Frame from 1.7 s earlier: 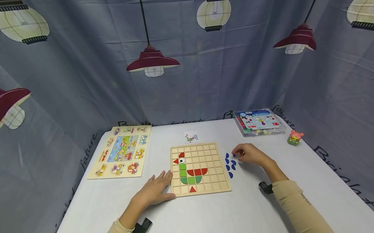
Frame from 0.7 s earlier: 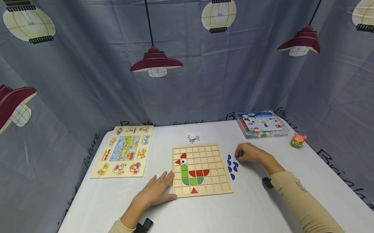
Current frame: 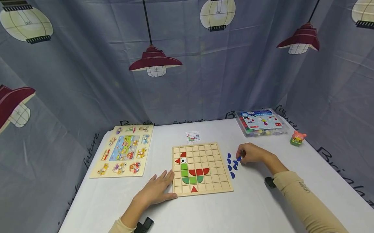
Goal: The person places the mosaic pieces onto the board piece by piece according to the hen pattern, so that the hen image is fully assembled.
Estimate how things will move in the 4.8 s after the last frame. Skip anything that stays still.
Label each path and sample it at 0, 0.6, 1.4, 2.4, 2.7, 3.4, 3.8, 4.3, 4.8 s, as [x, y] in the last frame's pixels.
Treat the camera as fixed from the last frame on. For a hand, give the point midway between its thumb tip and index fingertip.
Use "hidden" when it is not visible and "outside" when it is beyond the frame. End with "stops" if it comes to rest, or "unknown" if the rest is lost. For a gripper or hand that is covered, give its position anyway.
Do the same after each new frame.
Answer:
blue semicircle mosaic piece: [239, 159] [239, 159] [220, 160] [205, 166] stops
right hand: [243, 161] [244, 162] [224, 162] [209, 168] [209, 168] [208, 168] [208, 168] [209, 165] [220, 160]

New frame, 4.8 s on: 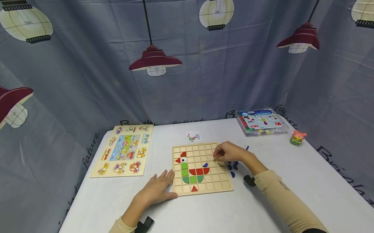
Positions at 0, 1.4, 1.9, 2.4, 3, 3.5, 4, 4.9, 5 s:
blue semicircle mosaic piece: [247, 148] [248, 151] [248, 150] [248, 151] [247, 152] [247, 153] [245, 154] [215, 156] [214, 157]
right hand: [220, 160] [255, 152] [251, 152] [252, 154] [251, 154] [252, 156] [250, 156] [220, 157] [218, 158]

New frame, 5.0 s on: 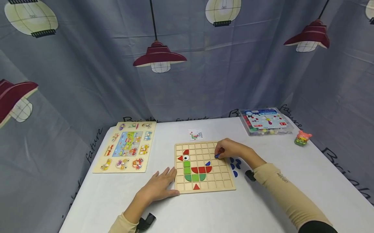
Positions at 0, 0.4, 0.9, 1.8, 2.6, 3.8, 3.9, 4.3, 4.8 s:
right hand: [221, 157] [217, 158] [217, 158] [217, 157] [233, 162] [241, 178] stops

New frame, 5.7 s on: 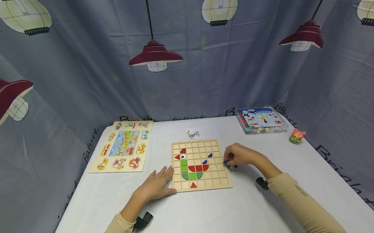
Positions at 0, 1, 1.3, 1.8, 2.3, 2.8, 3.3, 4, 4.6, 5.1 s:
blue semicircle mosaic piece: [226, 162] [212, 161] stops
right hand: [231, 164] [217, 163] [217, 164] [216, 164] [215, 164] [219, 162] [226, 163] [233, 167] stops

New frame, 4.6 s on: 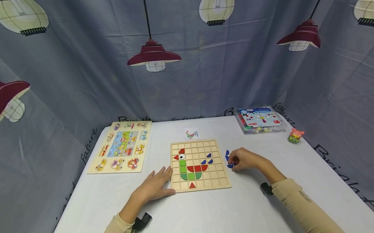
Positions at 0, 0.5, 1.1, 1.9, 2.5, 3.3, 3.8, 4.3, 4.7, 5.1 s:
blue semicircle mosaic piece: [230, 166] [230, 166] [229, 166] [218, 167] [212, 169] stops
right hand: [235, 169] [234, 168] [234, 168] [222, 168] [217, 171] [215, 171] [215, 171] [216, 170] [222, 167] [235, 155]

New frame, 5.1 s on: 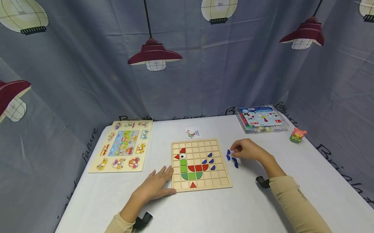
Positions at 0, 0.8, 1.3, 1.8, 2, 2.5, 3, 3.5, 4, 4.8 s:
blue semicircle mosaic piece: [236, 165] [236, 165] [236, 165] [236, 165] [236, 166] [236, 165] [236, 166] [230, 162] [221, 153] [216, 153]
right hand: [236, 155] [238, 158] [241, 167] [241, 168] [241, 169] [240, 168] [240, 169] [234, 164] [225, 156] [220, 155]

